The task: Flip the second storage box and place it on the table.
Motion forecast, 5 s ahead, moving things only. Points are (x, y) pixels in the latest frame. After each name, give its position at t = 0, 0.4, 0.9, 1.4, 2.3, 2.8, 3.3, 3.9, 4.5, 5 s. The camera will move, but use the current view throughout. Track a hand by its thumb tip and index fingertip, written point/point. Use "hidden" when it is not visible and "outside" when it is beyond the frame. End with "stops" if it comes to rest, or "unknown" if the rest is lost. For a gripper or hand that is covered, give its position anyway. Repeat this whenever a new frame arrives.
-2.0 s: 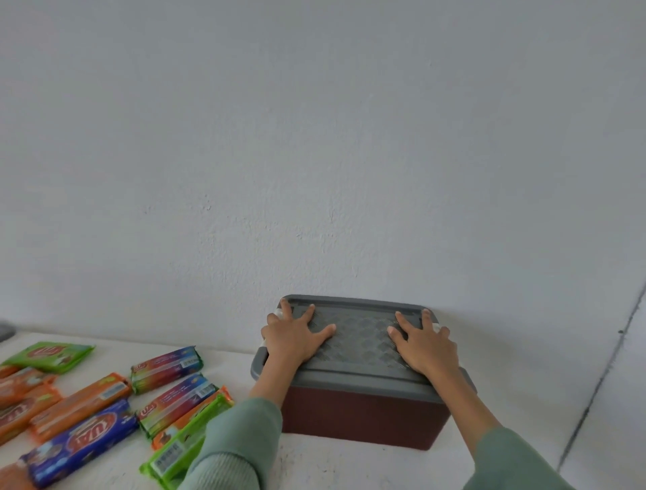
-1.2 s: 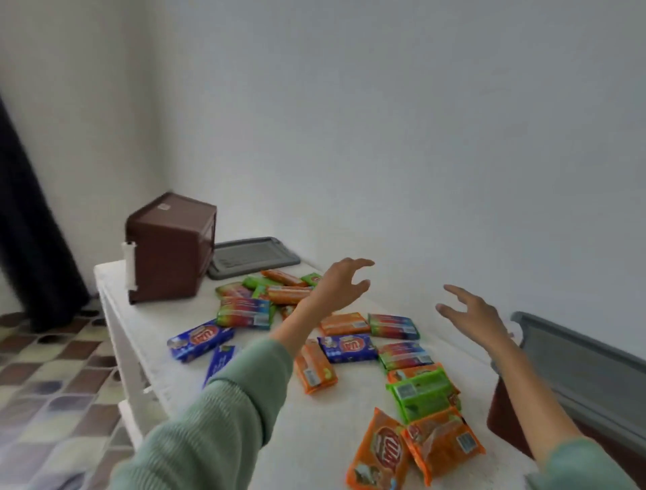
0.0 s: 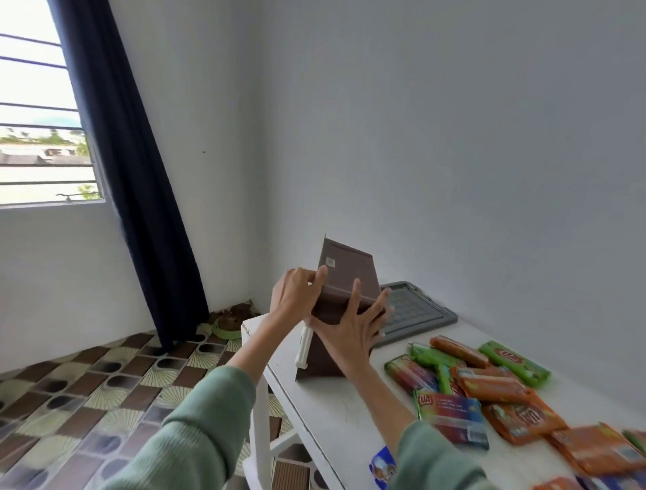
brown storage box without lid: (341, 308) (347, 305) (332, 322) (321, 315) (603, 465) hidden hidden hidden outside outside
left hand: (323, 263)/(318, 288) (315, 255)/(315, 267) (299, 272)/(293, 248) (290, 278)/(277, 244) (516, 333)/(519, 272) outside unknown
right hand: (302, 314)/(358, 279) (336, 318)/(364, 286) (378, 321)/(386, 274) (363, 304)/(402, 283) outside unknown

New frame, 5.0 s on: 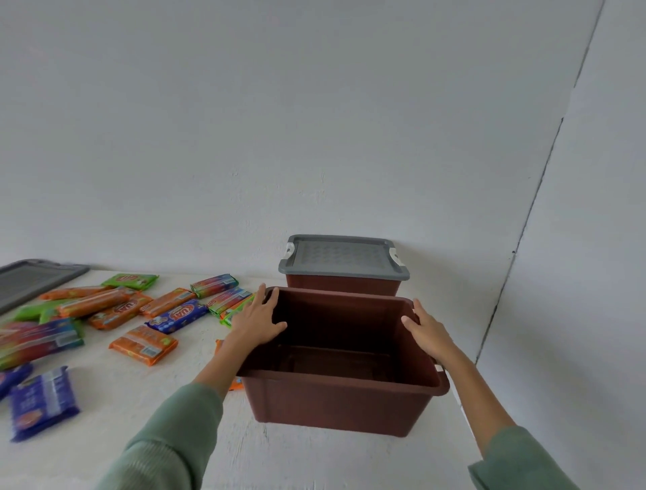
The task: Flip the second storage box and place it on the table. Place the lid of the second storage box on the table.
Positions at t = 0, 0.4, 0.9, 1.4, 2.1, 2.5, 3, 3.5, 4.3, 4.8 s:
brown storage box without lid: (341, 361) (365, 346) stops
gray plastic lid: (32, 281) (32, 281) (32, 281) (32, 281) (12, 306) (10, 310) (86, 230) (208, 223) (228, 232) (229, 225)
left hand: (288, 319)/(276, 281) (241, 291)/(229, 262) outside outside outside outside (61, 224)/(46, 198) (192, 237)/(170, 198) (210, 251)/(195, 216) (207, 246)/(190, 216)
right hand: (401, 313)/(413, 297) (333, 279)/(348, 251) (99, 274)/(121, 244) outside/(23, 246) (6, 284)/(45, 271) (4, 285)/(43, 272) (77, 221)/(100, 198) (217, 238)/(226, 196) (238, 248)/(253, 216) (230, 253)/(256, 222)

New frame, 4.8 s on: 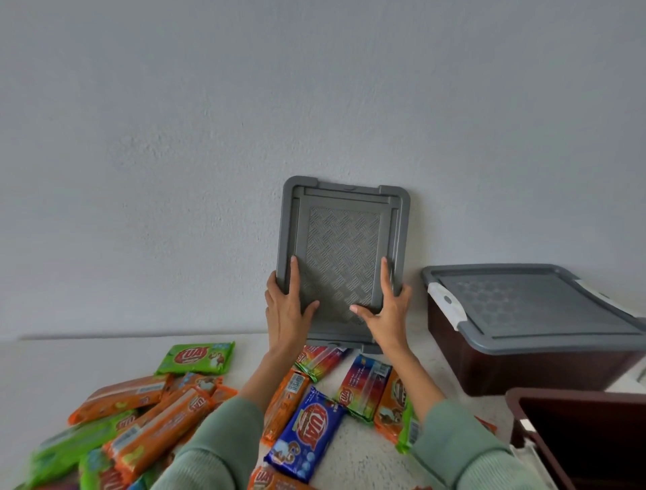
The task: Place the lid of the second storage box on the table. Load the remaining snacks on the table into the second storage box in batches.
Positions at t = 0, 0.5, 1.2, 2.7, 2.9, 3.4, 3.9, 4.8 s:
gray plastic lid: (341, 263) (362, 233) (338, 254) (338, 279) stops
orange snack packet: (275, 480) (275, 480) (275, 480) (275, 480) (275, 480) (275, 480) (275, 480) outside
rainbow snack packet: (321, 360) (321, 360) (331, 361) (325, 380) (325, 381) (319, 389) stops
left hand: (314, 299)/(288, 256) (322, 348)/(305, 324) (335, 387)/(345, 359) (334, 409)/(338, 377) (332, 407)/(335, 377) (263, 433)/(268, 400) outside outside
right hand: (350, 306)/(392, 258) (365, 275)/(415, 232) (352, 289)/(389, 240) (354, 312)/(388, 271) (359, 316)/(389, 275) (331, 386)/(351, 340) outside outside

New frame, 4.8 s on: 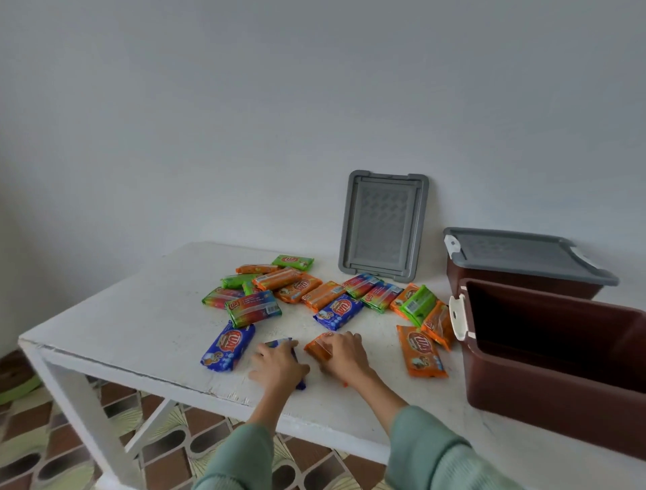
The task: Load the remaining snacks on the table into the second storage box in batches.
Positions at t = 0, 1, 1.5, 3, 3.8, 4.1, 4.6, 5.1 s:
blue snack packet: (285, 356) (542, 336) (526, 355) (511, 352) (511, 352) (511, 352) (511, 352) hidden
orange snack packet: (325, 353) (581, 355) (555, 369) (569, 366) (569, 366) (569, 366) (569, 366) hidden
rainbow snack packet: (253, 308) (253, 308) (253, 308) (253, 308) (296, 322) (313, 299) (504, 277) (531, 347)
blue snack packet: (338, 311) (338, 311) (338, 311) (338, 311) (344, 314) (357, 294) (554, 286) (556, 351)
left hand: (306, 366)/(293, 339) (519, 350)/(554, 354) (496, 355)/(526, 341) (278, 313)/(266, 287) (301, 330)/(299, 305) (320, 306)/(317, 281) (502, 289)/(508, 262) (522, 352)/(531, 329)
right hand: (319, 356)/(324, 332) (590, 369)/(570, 324) (569, 357)/(548, 339) (330, 311)/(330, 291) (337, 323)/(343, 301) (347, 303)/(352, 273) (543, 304)/(535, 250) (575, 352)/(556, 327)

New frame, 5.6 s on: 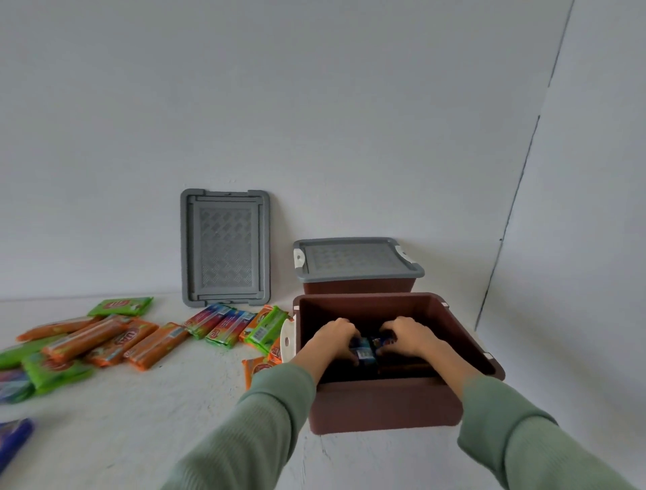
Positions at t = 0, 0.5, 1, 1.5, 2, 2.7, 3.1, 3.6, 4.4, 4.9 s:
rainbow snack packet: (360, 351) (342, 351) (342, 351) (342, 351) (342, 351) (342, 351) (342, 351) hidden hidden hidden
orange snack packet: (156, 346) (156, 346) (156, 346) (153, 344) (126, 382) (100, 388) (244, 316) (357, 350) (356, 347) (352, 347)
rainbow snack packet: (207, 319) (207, 319) (207, 319) (211, 319) (192, 352) (189, 349) (337, 296) (393, 342) (387, 343) (387, 342)
left hand: (356, 359)/(358, 334) (244, 280)/(250, 272) (177, 330)/(165, 308) (175, 343)/(170, 328) (150, 379)/(143, 356) (136, 380)/(137, 341) (268, 322)/(279, 279) (350, 360)/(366, 326) (348, 350)/(362, 323) (345, 347)/(354, 322)
right hand: (377, 350)/(379, 326) (277, 272)/(279, 265) (185, 329)/(190, 302) (179, 330)/(190, 331) (171, 363)/(190, 338) (178, 370)/(183, 311) (340, 316)/(311, 265) (400, 354)/(382, 314) (391, 348)/(383, 322) (392, 357)/(385, 321)

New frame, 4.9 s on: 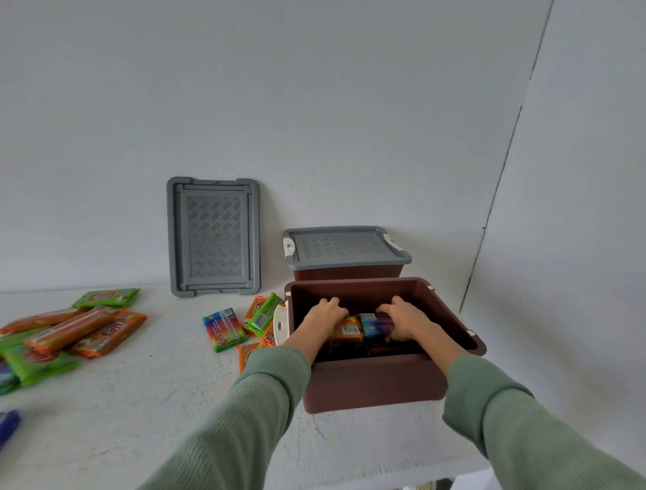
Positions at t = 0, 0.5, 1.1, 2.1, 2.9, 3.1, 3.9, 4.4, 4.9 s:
orange snack packet: (344, 329) (311, 344) (311, 344) (311, 344) hidden hidden hidden hidden hidden
blue snack packet: (8, 426) (8, 426) outside (148, 312) (347, 326) (348, 325) (343, 320) (347, 319) (313, 326)
orange snack packet: (248, 355) (248, 355) (257, 384) (237, 285) (377, 321) (378, 318) (375, 316) (375, 315) (390, 318)
left hand: (336, 331)/(345, 308) (240, 274)/(250, 269) (18, 441)/(2, 411) (176, 311)/(166, 275) (346, 338)/(353, 305) (346, 334)/(353, 308) (334, 326)/(345, 298) (342, 329)/(345, 302) (194, 284)/(199, 273)
right hand: (382, 339)/(375, 306) (279, 271)/(273, 261) (220, 379)/(237, 346) (231, 299)/(243, 252) (385, 337)/(372, 301) (385, 334)/(368, 299) (375, 333)/(364, 302) (365, 317)/(358, 297) (236, 283)/(236, 268)

